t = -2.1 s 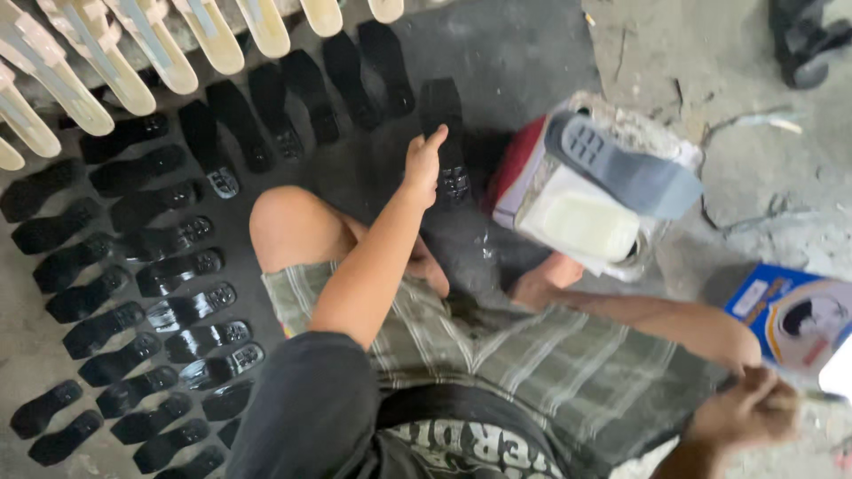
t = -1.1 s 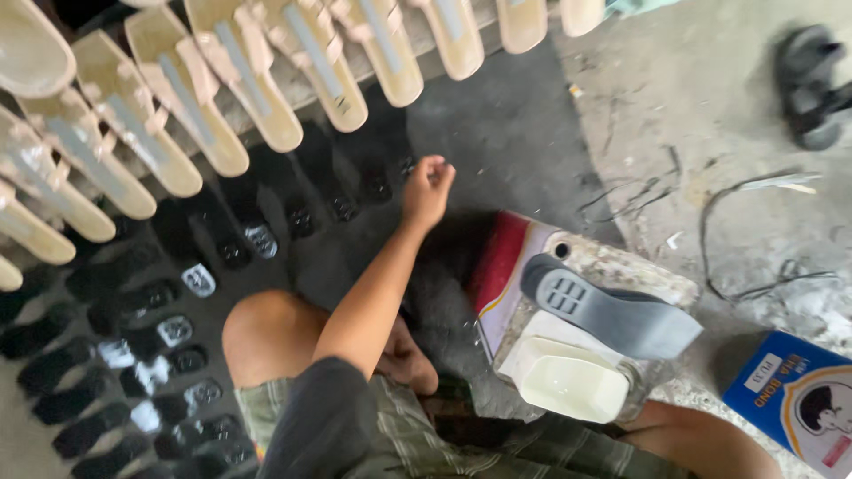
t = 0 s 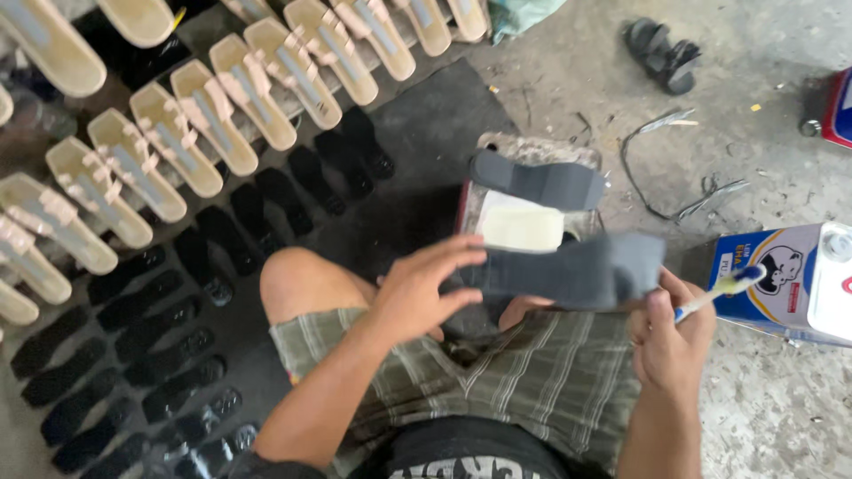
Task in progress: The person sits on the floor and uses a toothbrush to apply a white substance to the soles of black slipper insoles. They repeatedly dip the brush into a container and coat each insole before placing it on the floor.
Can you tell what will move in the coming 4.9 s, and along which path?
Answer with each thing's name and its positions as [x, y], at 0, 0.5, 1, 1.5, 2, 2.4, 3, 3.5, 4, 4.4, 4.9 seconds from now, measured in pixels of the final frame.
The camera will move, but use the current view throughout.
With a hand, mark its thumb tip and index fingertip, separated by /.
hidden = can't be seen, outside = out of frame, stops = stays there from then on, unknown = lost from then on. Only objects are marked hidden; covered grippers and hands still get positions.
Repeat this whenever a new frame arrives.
white and blue toothbrush: [712, 294] [537, 273] [555, 284] [575, 296] [491, 328] [520, 301] [517, 299] [524, 323] [479, 389] [519, 341] [563, 289]
black slipper sole: [559, 271] [452, 356] [381, 371] [416, 345] [433, 362] [438, 367] [429, 374] [419, 377] [410, 353] [437, 359] [416, 338]
left hand: [475, 299]/[478, 256] [439, 336]/[493, 321] [359, 402]/[457, 377] [347, 321]/[432, 284] [366, 327]/[460, 300] [360, 331]/[466, 326] [335, 339]/[448, 336] [312, 340]/[436, 332] [311, 326]/[423, 303] [361, 326]/[438, 317] [349, 310]/[432, 303]
right hand: [652, 292]/[648, 278] [532, 297]/[540, 275] [558, 245]/[553, 233] [585, 311]/[584, 293] [501, 332]/[504, 328] [529, 309]/[529, 303] [533, 316]/[533, 304] [542, 336]/[539, 321] [504, 391]/[499, 389] [547, 264]/[540, 237] [566, 303]/[567, 281]

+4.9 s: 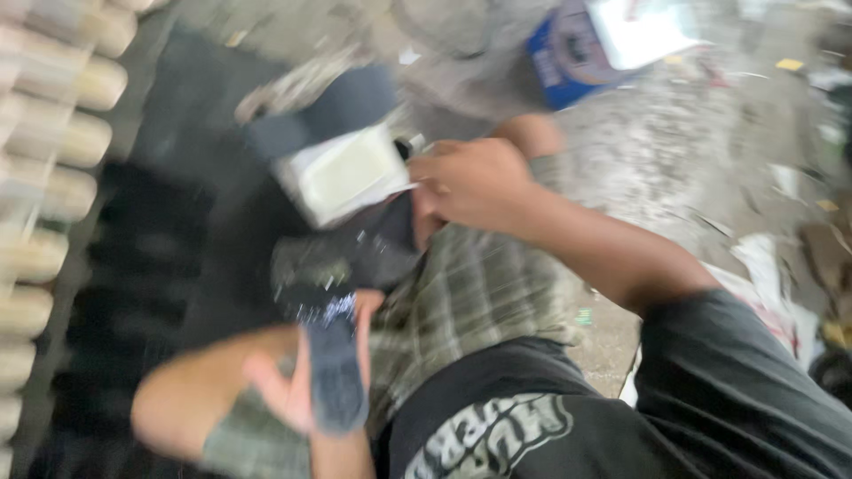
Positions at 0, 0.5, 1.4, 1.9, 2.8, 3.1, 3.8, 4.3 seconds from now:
white and blue toothbrush: [415, 185] [401, 295] [395, 284] [376, 220] [401, 122] [428, 169] [391, 313] [394, 315]
black slipper sole: [326, 333] [338, 296] [349, 283] [349, 307] [315, 294] [298, 283] [293, 254] [312, 260]
left hand: [245, 362]/[318, 289] [253, 353]/[323, 263] [262, 364]/[333, 265] [238, 381]/[334, 284] [252, 363]/[302, 291] [243, 355]/[288, 281] [247, 367]/[300, 258] [249, 346]/[317, 264]
right hand: [426, 195]/[414, 175] [402, 291]/[398, 288] [407, 278]/[396, 272] [399, 229]/[394, 224] [380, 145]/[375, 137] [433, 167]/[429, 156] [396, 307]/[391, 302] [405, 304]/[394, 303]

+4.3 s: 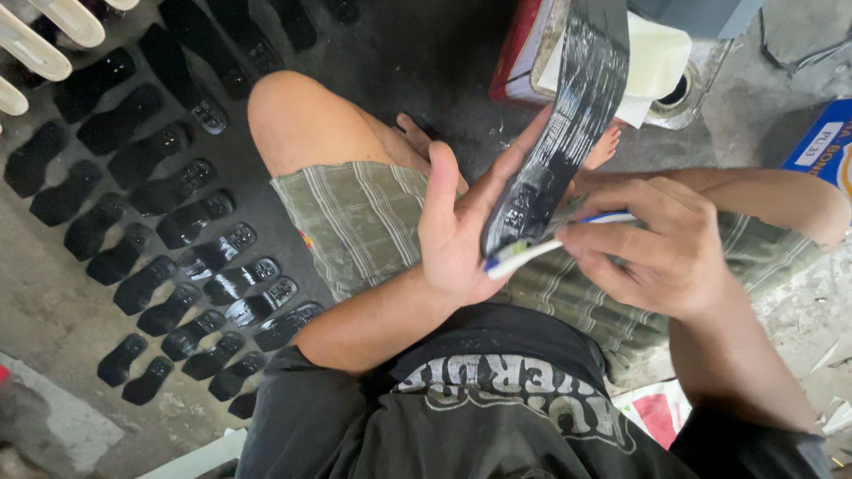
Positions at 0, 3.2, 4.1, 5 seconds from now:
white and blue toothbrush: [559, 242] hidden outside [664, 55]
black slipper sole: [566, 126] outside stops
black slipper sole: [692, 13] [692, 13] outside [467, 247]
left hand: [429, 145]/[553, 132] outside [565, 117]/outside [442, 192]/[494, 181]
right hand: [576, 243]/[575, 234] outside/[851, 257] [840, 163]/[825, 175] [654, 69]/[645, 61]

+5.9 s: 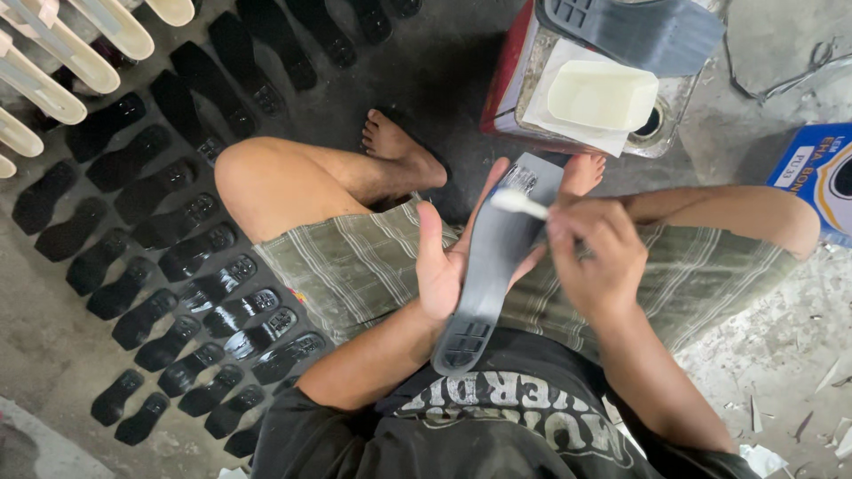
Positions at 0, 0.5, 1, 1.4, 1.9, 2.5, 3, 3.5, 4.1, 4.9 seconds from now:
white and blue toothbrush: [552, 216] [599, 188] [597, 186] [601, 200] [542, 266] [544, 245] [546, 228] [577, 205] [570, 241] [603, 240]
black slipper sole: [495, 263] [487, 266] [474, 264] [473, 263] [465, 252] [474, 248] [506, 213] [531, 235] [533, 217] [466, 191]
left hand: [410, 204]/[507, 169] [392, 207]/[504, 182] [373, 211]/[497, 204] [363, 209]/[491, 201] [358, 205]/[476, 211] [408, 212]/[476, 218] [391, 191]/[495, 168] [408, 206]/[520, 186] [401, 208]/[517, 173] [364, 192]/[460, 177]
right hand: [554, 221]/[556, 216] [600, 196]/[605, 192] [598, 201]/[602, 199] [605, 210]/[610, 198] [560, 269]/[561, 264] [628, 116]/[625, 102] [562, 231]/[564, 216] [585, 220]/[589, 214] [572, 245]/[578, 237] [608, 246]/[612, 242]

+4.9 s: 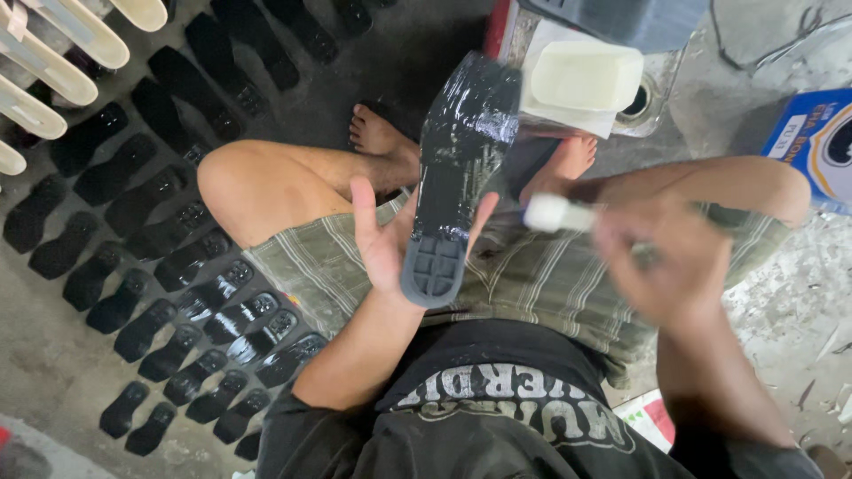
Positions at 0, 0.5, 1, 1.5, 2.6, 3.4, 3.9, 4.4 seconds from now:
white and blue toothbrush: [596, 221] [581, 225] [565, 230] [535, 262] [548, 273] [791, 213] hidden hidden
black slipper sole: [455, 180] [454, 177] [483, 147] [494, 150] [488, 148] [413, 30] outside outside
left hand: [352, 187]/[449, 166] [355, 200]/[449, 167] [379, 181]/[474, 138] [396, 188]/[482, 140] [357, 193]/[472, 140] outside/[399, 18] outside outside
right hand: [602, 227]/[605, 222] [645, 99]/[651, 93] [569, 239]/[567, 219] [548, 254]/[550, 247] [552, 268]/[560, 262] [764, 206]/[767, 221] unknown

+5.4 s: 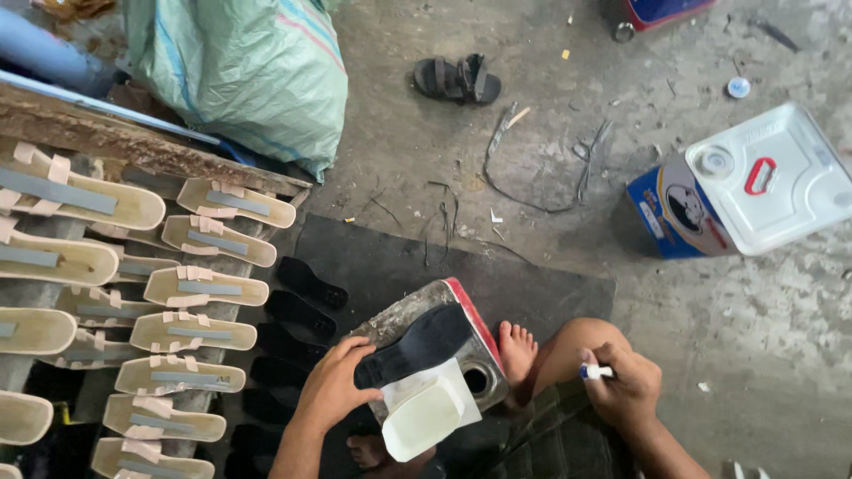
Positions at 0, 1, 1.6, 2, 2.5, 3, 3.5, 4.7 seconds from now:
white and blue toothbrush: [595, 371] outside outside outside [477, 434] [524, 333] [527, 345] [526, 350]
black slipper sole: [413, 347] outside outside outside outside outside outside outside
left hand: [378, 395]/[372, 346] outside outside outside outside outside/[392, 469] outside outside
right hand: [583, 352]/[595, 364] outside outside outside [504, 463]/[500, 442] [536, 359]/[549, 340] [538, 366]/[547, 347] [539, 371]/[539, 343]

